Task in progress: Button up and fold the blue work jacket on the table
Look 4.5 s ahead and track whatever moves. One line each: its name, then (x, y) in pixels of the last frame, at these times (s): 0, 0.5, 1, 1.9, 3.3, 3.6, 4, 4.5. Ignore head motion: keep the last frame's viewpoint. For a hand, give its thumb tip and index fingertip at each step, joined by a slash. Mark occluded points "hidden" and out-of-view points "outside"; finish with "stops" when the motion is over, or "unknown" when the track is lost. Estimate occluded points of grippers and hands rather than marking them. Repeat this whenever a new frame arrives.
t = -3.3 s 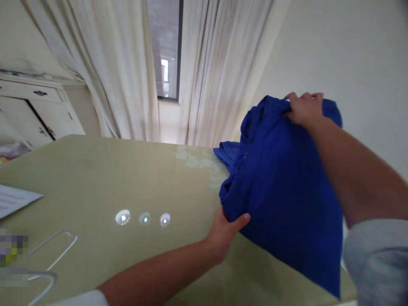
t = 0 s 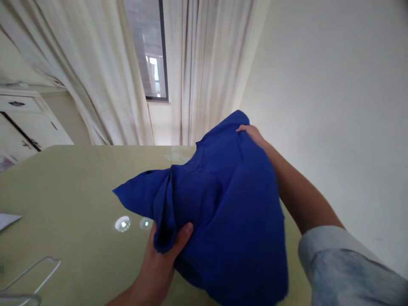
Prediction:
dark blue work jacket with yellow stripes: (220, 208) (246, 181) (225, 176) (121, 163) (174, 216) (160, 268) (163, 256) (178, 239)
folded lighter blue work trousers: hidden hidden hidden (31, 187) (72, 168) stops
left hand: (189, 223)/(175, 208) (248, 203)/(238, 197) (207, 179)/(203, 176) (125, 172)/(123, 164) (139, 197)/(128, 188) (68, 231)/(87, 247) (110, 191)/(99, 194) (150, 175)/(141, 164)

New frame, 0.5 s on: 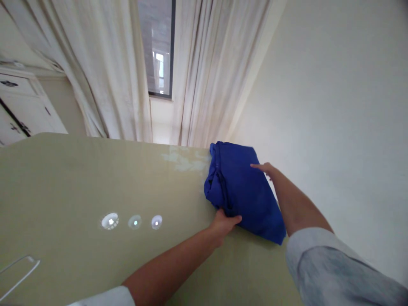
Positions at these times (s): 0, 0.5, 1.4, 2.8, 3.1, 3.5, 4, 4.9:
dark blue work jacket with yellow stripes: (244, 189) (222, 181) (115, 158) (166, 220) (147, 277) (151, 261) (168, 243) (169, 249)
folded lighter blue work trousers: hidden hidden (9, 178) (55, 161) stops
left hand: (244, 212)/(234, 204) (203, 182)/(200, 180) (118, 169)/(117, 159) (130, 197)/(120, 186) (45, 233)/(67, 250) (99, 187)/(87, 190) (144, 173)/(136, 161) (137, 192)/(131, 177)

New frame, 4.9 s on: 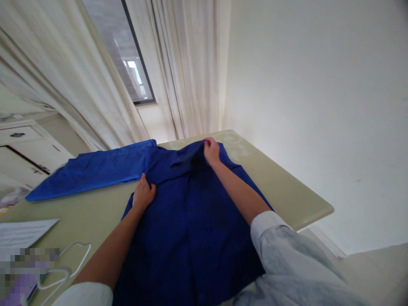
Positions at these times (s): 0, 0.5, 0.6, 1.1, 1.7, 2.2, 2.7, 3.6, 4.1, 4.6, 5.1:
dark blue work jacket with yellow stripes: (190, 217) (203, 206) (203, 206) (191, 212) (191, 206) (192, 205) (199, 204) (201, 207) (198, 202) stops
left hand: (152, 183)/(144, 174) (198, 166)/(198, 164) (192, 159)/(192, 159) (126, 155)/(121, 152) (173, 177)/(171, 170) stops
right hand: (210, 143)/(207, 142) (260, 159)/(266, 154) (260, 159)/(267, 153) (255, 153)/(259, 146) (190, 149)/(187, 139) (180, 147)/(180, 141) (201, 157)/(198, 153) (188, 164)/(193, 160) (188, 163)/(187, 160) stops

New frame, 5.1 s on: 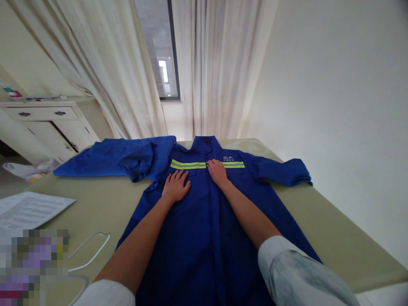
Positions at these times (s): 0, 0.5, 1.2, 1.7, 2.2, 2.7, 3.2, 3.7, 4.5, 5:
dark blue work jacket with yellow stripes: (210, 214) (211, 208) (212, 219) (216, 221) (219, 219) (218, 207) (214, 207) (214, 206) (215, 211) (214, 210)
left hand: (189, 181)/(188, 172) (197, 168)/(200, 163) (209, 168)/(210, 163) (211, 168)/(210, 162) (217, 173)/(213, 166) (229, 237)/(227, 235) (226, 296)/(232, 273) (226, 297)/(232, 274) (233, 289)/(237, 281) (227, 279)/(234, 278)
right hand: (208, 165)/(207, 164) (210, 165)/(205, 161) (212, 193)/(209, 193) outside outside outside/(229, 286) (240, 297)/(241, 301) (237, 289)/(241, 291) (241, 290)/(246, 303) (238, 290)/(243, 290)

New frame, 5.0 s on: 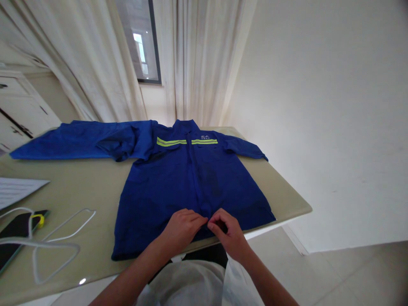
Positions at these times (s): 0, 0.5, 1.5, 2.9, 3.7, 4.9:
left hand: (202, 225)/(207, 224) (203, 231)/(208, 228) (199, 224)/(212, 213) (208, 228)/(209, 220) (198, 221)/(203, 216) (150, 183)/(148, 173)
right hand: (208, 226)/(212, 228) (209, 225)/(212, 231) (210, 224)/(210, 221) (212, 220)/(213, 225) (213, 225)/(204, 222) (206, 181)/(206, 171)

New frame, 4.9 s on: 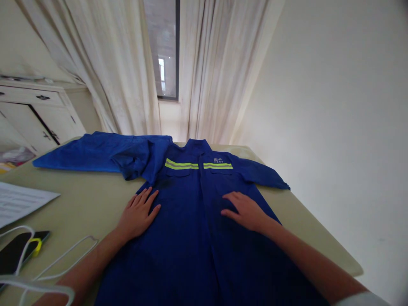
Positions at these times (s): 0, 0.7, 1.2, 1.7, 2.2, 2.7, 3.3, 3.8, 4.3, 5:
dark blue work jacket with yellow stripes: (203, 217) (199, 203) (197, 210) (197, 205) (199, 213) (196, 224) (204, 216) (204, 186) (203, 192) (199, 191)
left hand: (158, 206)/(157, 192) (160, 205)/(160, 190) (159, 204)/(159, 190) (160, 204)/(159, 190) (160, 203)/(159, 190) (157, 202)/(159, 192) (206, 196)/(205, 183) (198, 174)/(199, 171) (211, 238)/(206, 222) (203, 219)/(206, 216)
right hand: (222, 212)/(221, 197) (199, 147)/(208, 136) (194, 149)/(201, 141) unknown

